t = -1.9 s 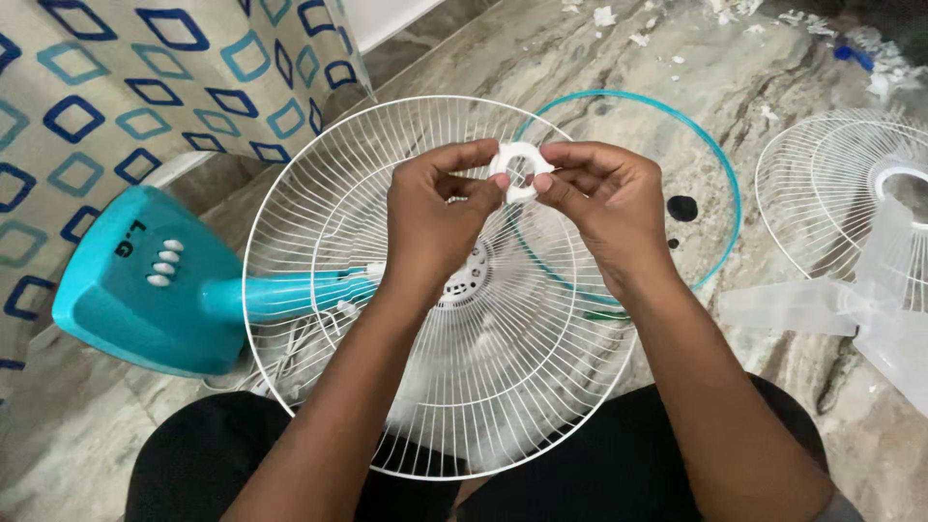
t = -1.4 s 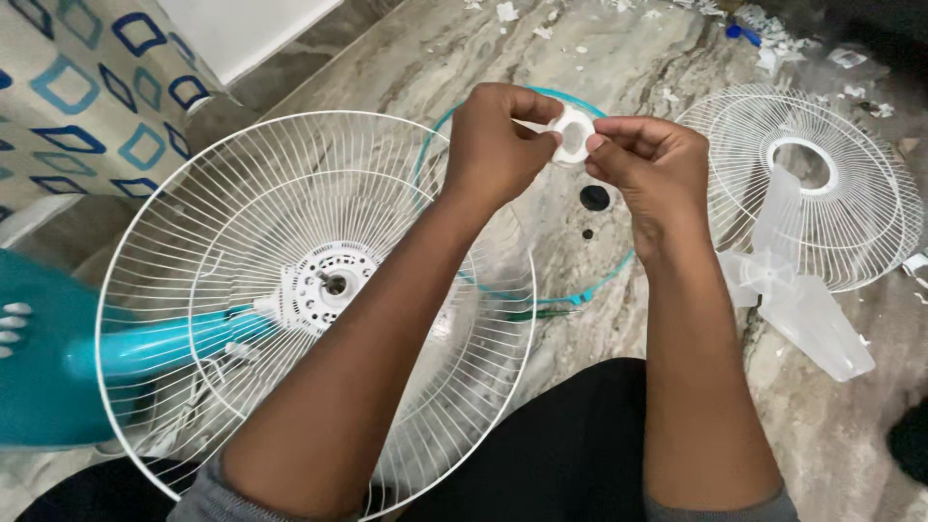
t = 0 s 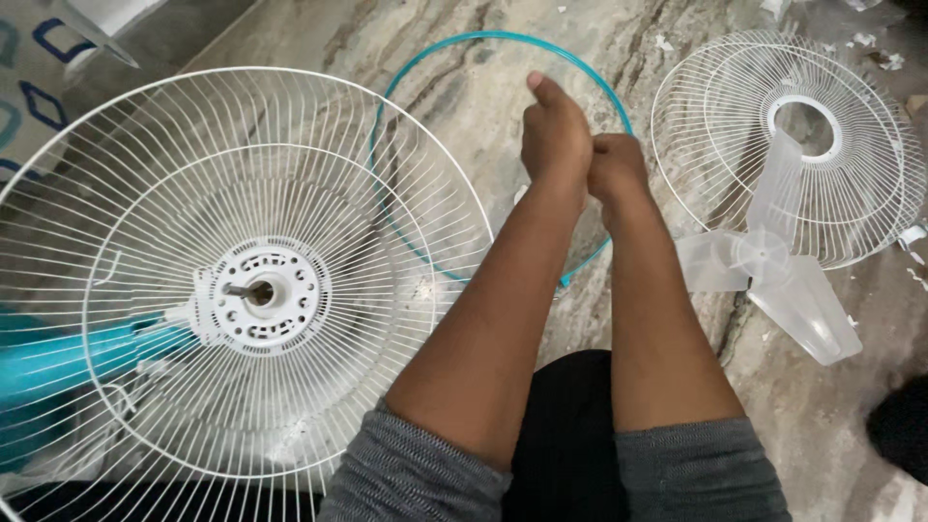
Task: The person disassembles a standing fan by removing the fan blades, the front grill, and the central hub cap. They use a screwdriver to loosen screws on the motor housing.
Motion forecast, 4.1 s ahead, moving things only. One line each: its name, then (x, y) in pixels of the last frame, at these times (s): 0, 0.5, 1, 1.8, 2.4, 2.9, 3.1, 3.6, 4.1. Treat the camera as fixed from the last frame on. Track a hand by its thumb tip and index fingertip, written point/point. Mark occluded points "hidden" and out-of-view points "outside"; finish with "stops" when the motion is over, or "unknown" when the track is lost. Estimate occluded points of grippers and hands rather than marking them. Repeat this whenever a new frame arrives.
white wire rear fan grille: (261, 294) (261, 294) (261, 294) (268, 316) (275, 305) (271, 306) (270, 311) (277, 317) (269, 326)
left hand: (534, 73)/(561, 112) (391, 90)/(406, 94) (252, 288)/(244, 250) (238, 340)/(234, 288) (235, 349)/(210, 297) (235, 353)/(217, 302) (234, 359)/(215, 307) (243, 367)/(225, 317) (224, 386)/(198, 324)
right hand: (568, 158)/(570, 162) (499, 115)/(497, 99) (315, 245)/(308, 220) (255, 331)/(230, 288) (261, 331)/(242, 287) (256, 323)/(242, 295) (252, 331)/(236, 298) (269, 363)/(247, 307) (275, 372)/(255, 305)

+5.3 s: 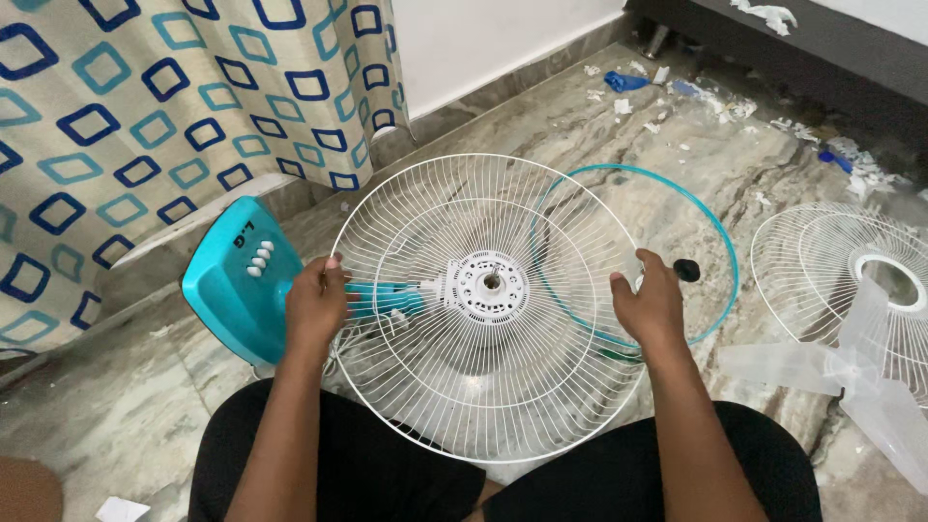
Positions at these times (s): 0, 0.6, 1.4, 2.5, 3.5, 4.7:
white wire rear fan grille: (489, 294) (490, 285) (508, 232) (627, 144) (653, 162) (797, 228)
left hand: (335, 261)/(341, 261) (329, 249)/(341, 250) (302, 189)/(333, 207) (520, 221)/(495, 185) (602, 217)/(549, 195) (665, 219)/(649, 219)
right hand: (614, 275)/(641, 247) (641, 278)/(654, 249) (687, 261)/(655, 224) (726, 249)/(685, 242) (707, 260)/(699, 238) (830, 301)/(815, 297)

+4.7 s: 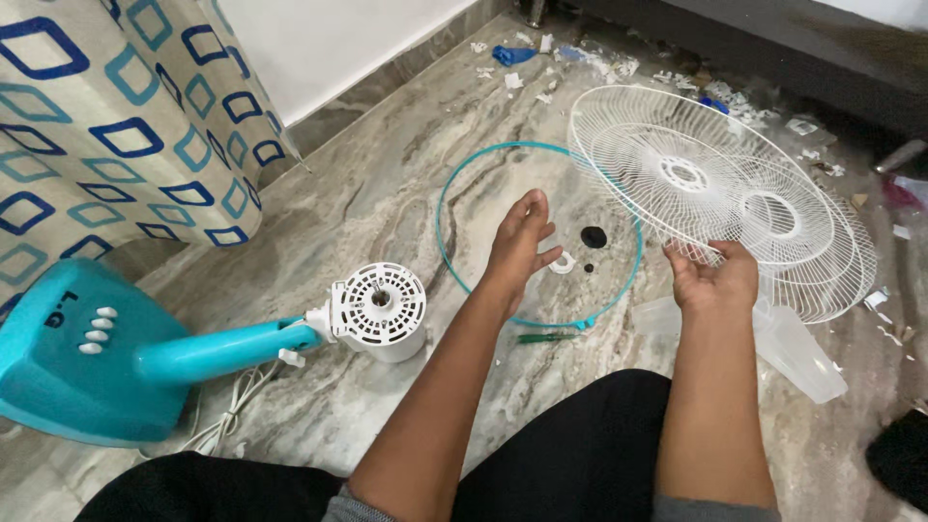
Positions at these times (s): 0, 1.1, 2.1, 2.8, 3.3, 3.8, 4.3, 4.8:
white wire rear fan grille: (684, 174) (576, 135) stops
green-handled screwdriver: (548, 338) (548, 338) (465, 293) (368, 235) (352, 252) (349, 250) (348, 257) (339, 264)
left hand: (540, 196)/(535, 196) (459, 213)/(440, 198) (372, 308)/(349, 269) (389, 339)/(356, 268) (397, 343)/(370, 276) (400, 345)/(377, 289) (398, 349)/(379, 291) (397, 345)/(378, 297)
right hand: (716, 243)/(706, 239) (557, 287)/(554, 288) (478, 303)/(481, 290) (402, 232)/(417, 216) (392, 264)/(409, 240) (386, 272)/(396, 248) (384, 280)/(387, 255) (381, 280)/(376, 267)

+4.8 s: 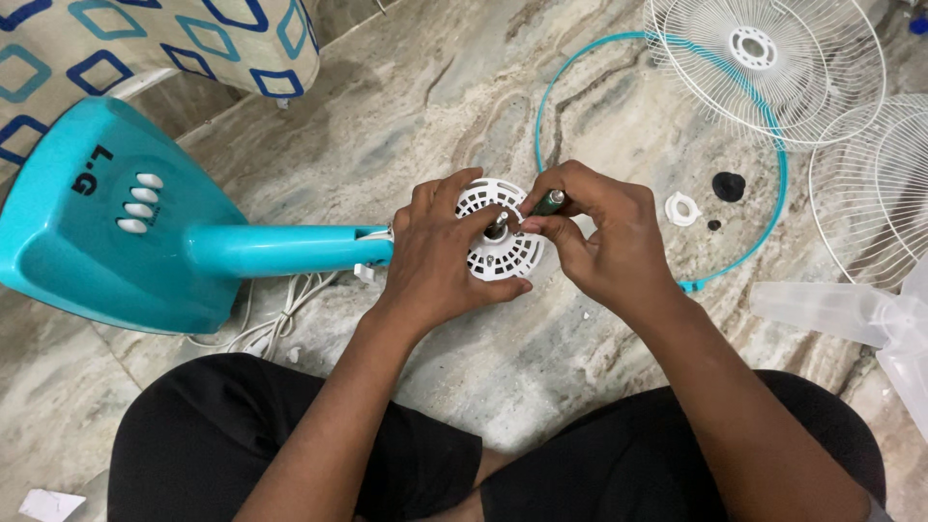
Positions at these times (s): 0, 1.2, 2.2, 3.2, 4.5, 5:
right hand: (532, 218)/(536, 202) (535, 215)/(546, 183) (530, 217)/(532, 172) (542, 204)/(541, 168) (537, 208)/(539, 172) (538, 219)/(528, 190)

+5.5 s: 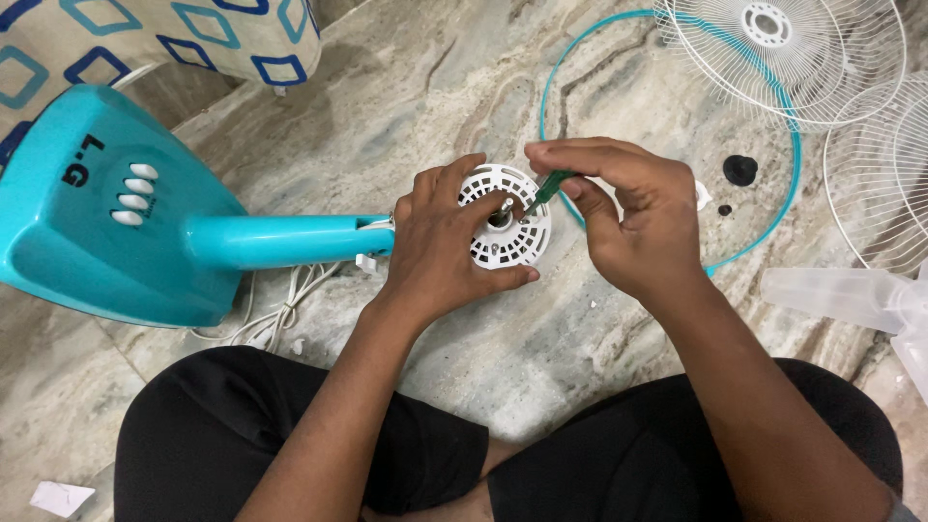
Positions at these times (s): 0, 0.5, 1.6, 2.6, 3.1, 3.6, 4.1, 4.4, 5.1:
green-handled screwdriver: (545, 191) (548, 187) (548, 190) (552, 184) (559, 188) (540, 218) (568, 214) (561, 215) (549, 210)
left hand: (531, 290)/(509, 220) (530, 289)/(509, 217) (532, 289)/(511, 218) (534, 289)/(513, 215) (515, 293)/(506, 195) (489, 295)/(481, 201) (493, 299)/(481, 198) (520, 280)/(498, 199) (523, 275)/(498, 195)
right hand: (560, 183)/(540, 156) (561, 181)/(549, 149) (566, 177)/(552, 152) (568, 172)/(559, 132) (555, 193)/(577, 167) (524, 228)/(553, 196) (527, 228)/(530, 218) stops

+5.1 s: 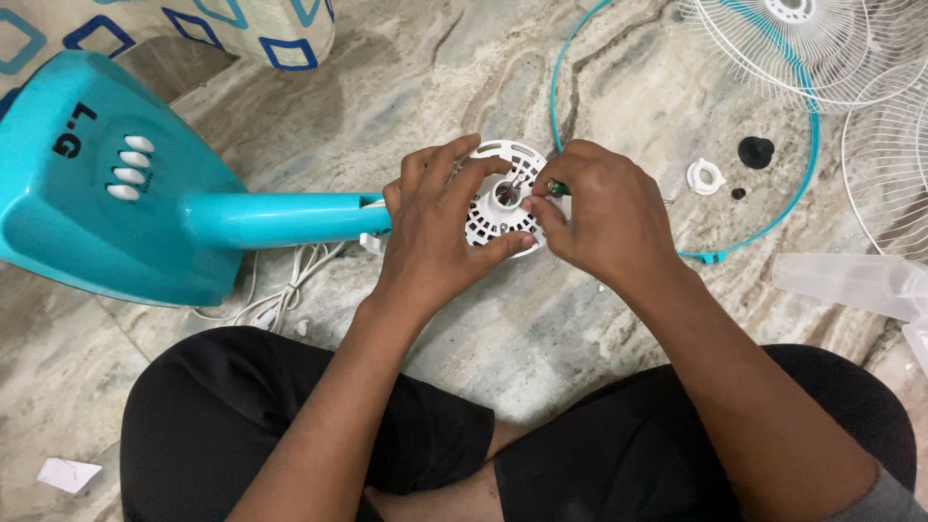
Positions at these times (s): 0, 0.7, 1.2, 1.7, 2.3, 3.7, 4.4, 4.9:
green-handled screwdriver: (560, 188) (562, 186) (558, 190) (548, 198) (553, 191) (663, 158) (687, 142) (637, 155)
small metal screw: (529, 199) (534, 201) (532, 200) (529, 201) (524, 197) (589, 168) (651, 162) hidden
left hand: (531, 255)/(507, 172) (528, 255)/(509, 175) (529, 257)/(507, 175) (528, 259)/(506, 177) (528, 258)/(506, 176) (583, 196)/(580, 163) (649, 157)/(646, 152) (601, 179)/(618, 161)
right hand: (534, 206)/(543, 199) (536, 216)/(544, 186) (540, 216)/(539, 195) (544, 207)/(536, 202) (535, 202)/(527, 162) (599, 174)/(593, 165) (653, 168)/(655, 164) (618, 183)/(625, 170)

